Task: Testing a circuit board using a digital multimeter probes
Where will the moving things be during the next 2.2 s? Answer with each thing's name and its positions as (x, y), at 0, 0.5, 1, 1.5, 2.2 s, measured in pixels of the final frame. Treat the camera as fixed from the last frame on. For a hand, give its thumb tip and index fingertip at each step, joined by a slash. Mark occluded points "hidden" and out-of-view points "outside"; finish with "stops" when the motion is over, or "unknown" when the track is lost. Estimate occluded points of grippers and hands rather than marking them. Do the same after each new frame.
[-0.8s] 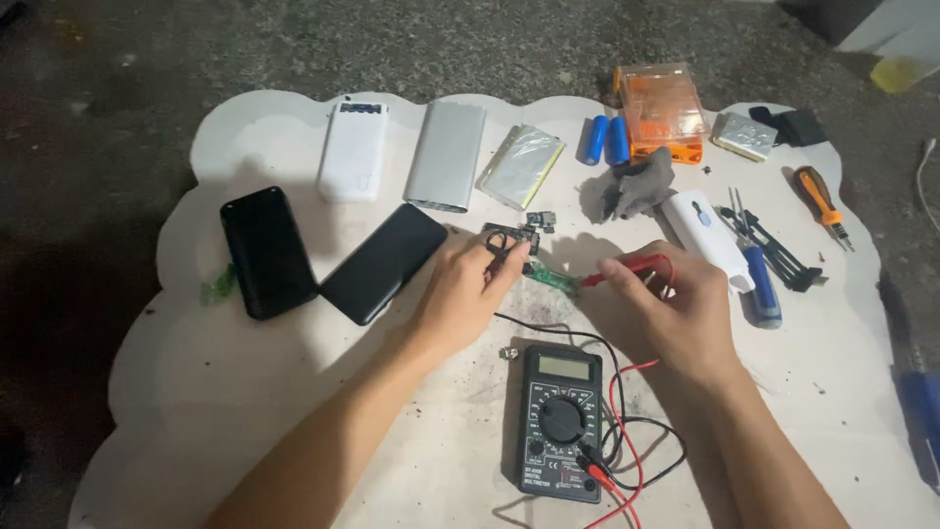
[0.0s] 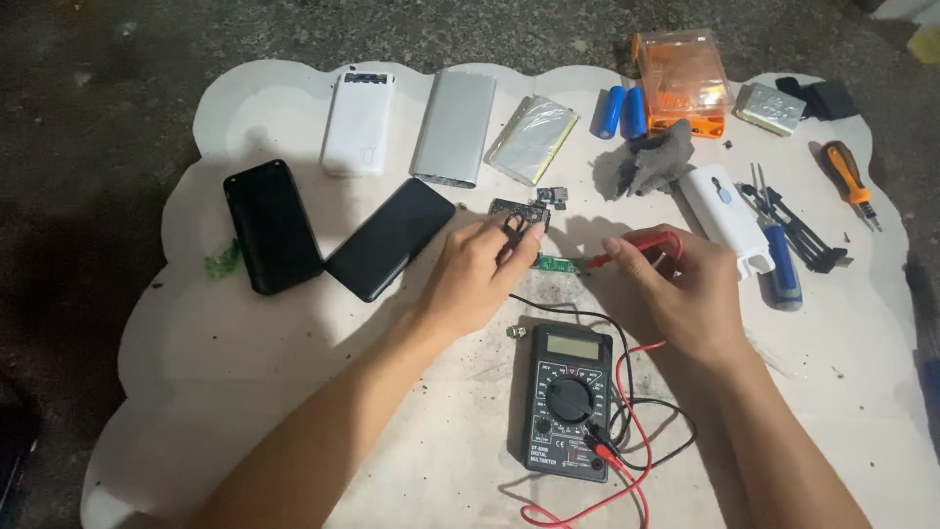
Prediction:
right hand: (609, 246)/(618, 250) (611, 250)/(621, 247) (648, 231)/(650, 212) (633, 238)/(632, 241) (599, 262)/(597, 255)

